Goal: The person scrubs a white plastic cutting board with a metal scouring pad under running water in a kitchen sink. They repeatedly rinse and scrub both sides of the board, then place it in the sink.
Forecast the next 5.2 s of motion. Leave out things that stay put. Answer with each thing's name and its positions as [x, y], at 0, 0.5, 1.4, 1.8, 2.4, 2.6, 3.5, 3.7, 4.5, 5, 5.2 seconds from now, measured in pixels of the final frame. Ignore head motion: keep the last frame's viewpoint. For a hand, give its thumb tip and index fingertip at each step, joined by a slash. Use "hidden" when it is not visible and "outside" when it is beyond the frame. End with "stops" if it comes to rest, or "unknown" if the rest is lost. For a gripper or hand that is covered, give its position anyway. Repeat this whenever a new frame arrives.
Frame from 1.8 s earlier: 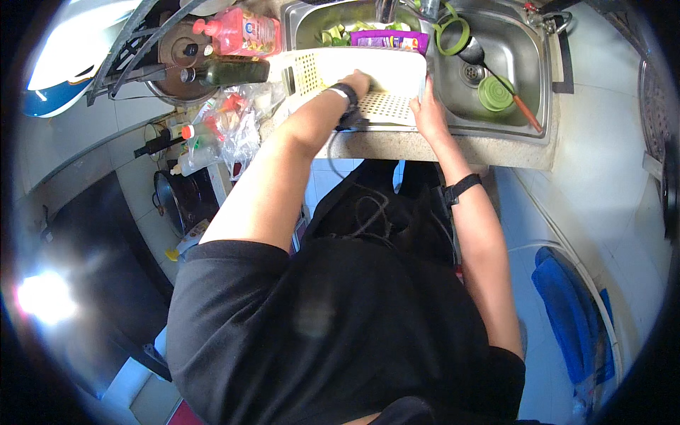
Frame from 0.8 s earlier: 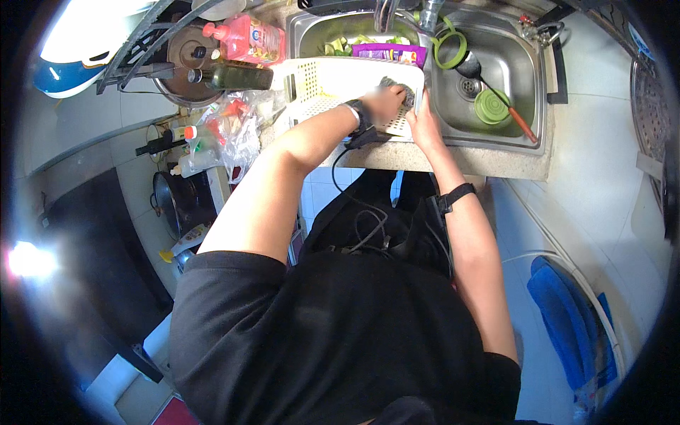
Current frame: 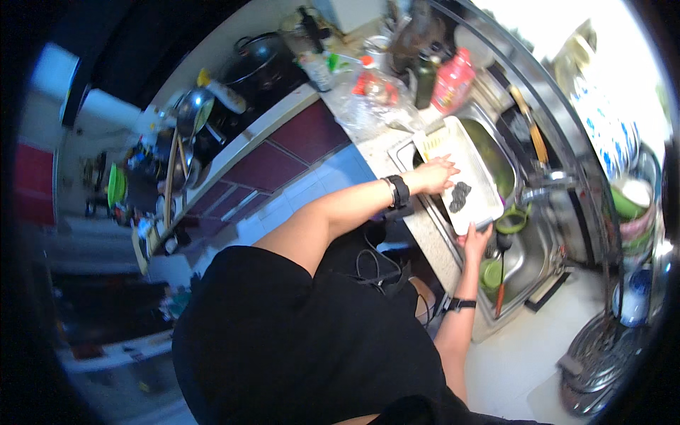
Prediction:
white perforated plastic basket: [460, 175] [446, 170] hidden hidden hidden hidden hidden hidden hidden hidden hidden
small steel pot with batter and utensil: hidden [162, 211] [162, 211] [162, 211] [181, 198] [184, 195] [131, 244] [129, 242] [131, 239] [123, 256] [123, 256]
left hand: [447, 187]/[454, 173] [281, 145]/[288, 170] [175, 267]/[182, 273] [165, 273]/[171, 276] [158, 293]/[162, 298] [157, 298]/[161, 303] [153, 315]/[156, 317] [149, 318]/[150, 319] [147, 333]/[148, 333] [158, 360]/[159, 359] [163, 371]/[163, 369]
right hand: [471, 223]/[491, 226] [439, 179]/[445, 169] [177, 208]/[179, 201] [160, 224]/[162, 218] [181, 214]/[183, 217] [188, 212]/[188, 215] [137, 240]/[138, 243] [135, 240]/[136, 242] [135, 236]/[137, 238] [136, 323]/[140, 323] [143, 341]/[147, 341]

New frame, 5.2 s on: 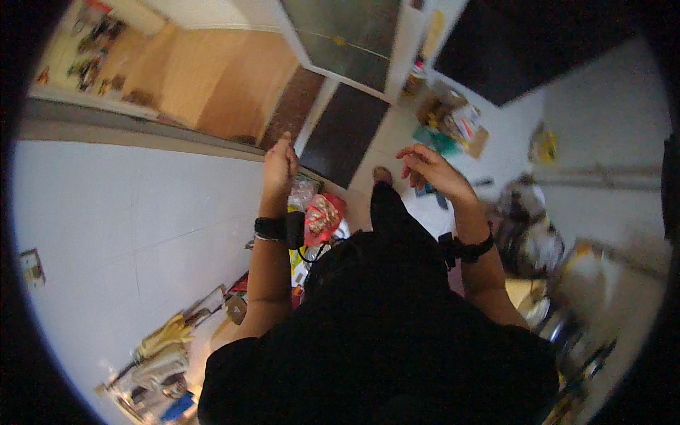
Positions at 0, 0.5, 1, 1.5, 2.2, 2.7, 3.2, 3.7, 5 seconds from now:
left hand: [287, 134]/[287, 160] [224, 79]/[230, 92] [180, 64]/[183, 74] [161, 80]/[166, 84] [188, 131]/[204, 119] [247, 141]/[257, 118] [311, 85]/[310, 68] [337, 71]/[332, 54] [344, 60]/[339, 44]
right hand: [407, 158]/[400, 159] [328, 44]/[327, 50] [246, 13]/[248, 19] [189, 21]/[190, 26] [162, 73]/[166, 81] [170, 105]/[181, 115] [178, 118]/[190, 127] [180, 125]/[192, 134] [186, 120]/[198, 130]

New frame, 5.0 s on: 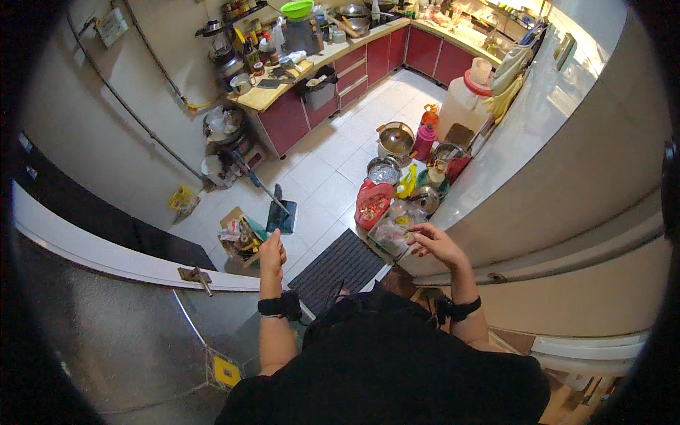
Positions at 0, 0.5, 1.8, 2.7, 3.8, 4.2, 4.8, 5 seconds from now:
left hand: [275, 229]/[274, 247] [271, 233]/[272, 251] [274, 229]/[273, 247] [278, 227]/[277, 245] [272, 226]/[271, 244] [263, 210]/[262, 226] [262, 186]/[261, 200] [267, 158]/[264, 171]
right hand: [415, 235]/[409, 230] [412, 235]/[405, 230] [409, 232]/[403, 228] [409, 234]/[403, 230] [407, 233]/[403, 227] [394, 225]/[391, 222] [373, 201]/[371, 200] [369, 175]/[367, 175]

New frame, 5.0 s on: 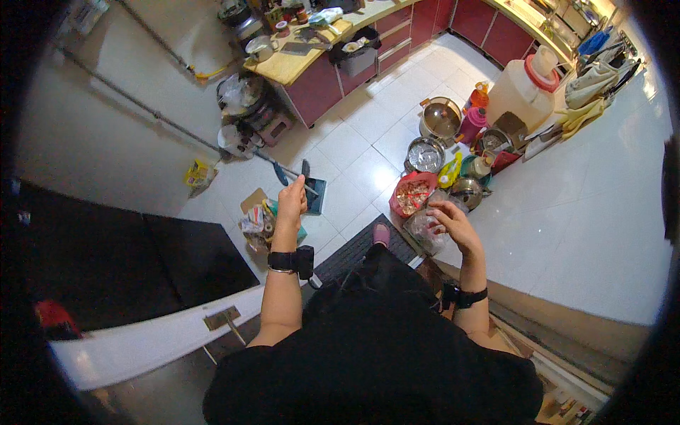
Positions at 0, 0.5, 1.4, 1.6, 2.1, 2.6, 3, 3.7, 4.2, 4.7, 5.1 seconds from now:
left hand: [301, 175]/[298, 194] [335, 81]/[329, 95] [358, 19]/[351, 25] [387, 2]/[381, 7] outside outside outside outside outside outside/[518, 1] [529, 19]/[527, 21]
right hand: [436, 210]/[431, 205] [445, 136]/[441, 135] [435, 58]/[434, 61] [452, 45]/[451, 49] [494, 52]/[493, 55] [501, 14]/[502, 19] [504, 5]/[504, 9] [529, 15]/[529, 19] [534, 15]/[534, 19] [537, 22]/[538, 27] [536, 26]/[541, 32]

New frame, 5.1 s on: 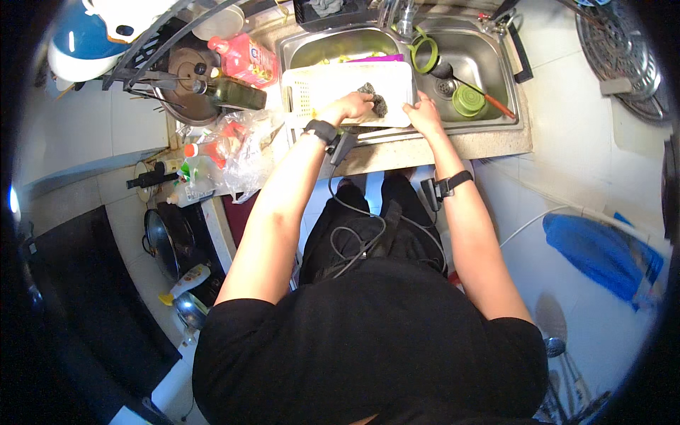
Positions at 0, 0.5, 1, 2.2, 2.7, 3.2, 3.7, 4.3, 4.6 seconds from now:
metal scouring pad: [373, 100] [387, 94] [332, 101] [319, 93] [320, 90] [357, 109] [361, 97] [359, 105] [394, 88]
left hand: [374, 106]/[372, 98] [391, 111]/[388, 92] [338, 120]/[334, 121] [346, 100]/[344, 106] [340, 106]/[341, 107] [352, 119]/[352, 103] [351, 99]/[345, 90] [352, 103]/[345, 96] [398, 109]/[396, 94]
right hand: [403, 107]/[421, 91] [404, 105]/[406, 97] [404, 106]/[407, 97] [407, 105]/[407, 96] [405, 105]/[407, 97] [404, 102]/[413, 93] [395, 41]/[392, 28] [404, 95]/[418, 74] [406, 101]/[413, 82]

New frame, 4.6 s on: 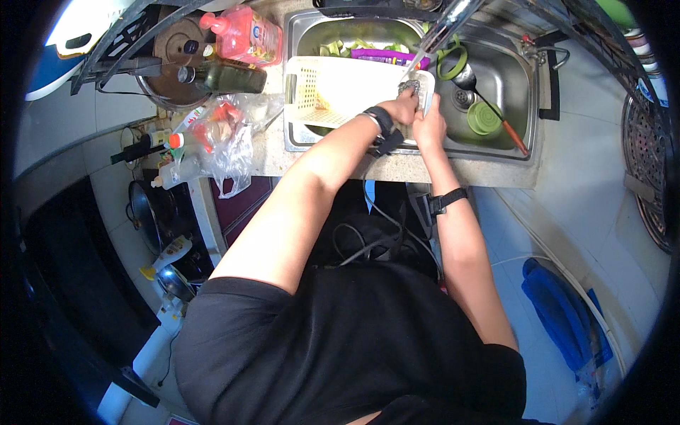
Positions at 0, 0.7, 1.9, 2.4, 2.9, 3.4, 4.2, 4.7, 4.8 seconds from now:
white perforated plastic basket: [358, 93] [360, 95] [361, 94] [363, 94] [360, 94] [365, 93] [356, 88] [353, 81] [352, 80]
metal scouring pad: [409, 89] [389, 88] [371, 82] [336, 50] [348, 54] [309, 48] [417, 61] [420, 70] [403, 83]
left hand: [409, 113]/[409, 94] [390, 108]/[390, 105] [380, 95]/[378, 87] [348, 67]/[347, 52] [365, 60]/[366, 51] [324, 49]/[327, 45] [415, 77]/[425, 63] [411, 73]/[428, 63] [409, 70]/[424, 58]
right hand: [420, 111]/[432, 92] [420, 113]/[432, 95] [420, 113]/[434, 95] [419, 112]/[433, 95] [419, 113]/[432, 93] [419, 113]/[432, 94] [415, 92]/[427, 75] [409, 85]/[412, 62] [420, 78]/[413, 63]

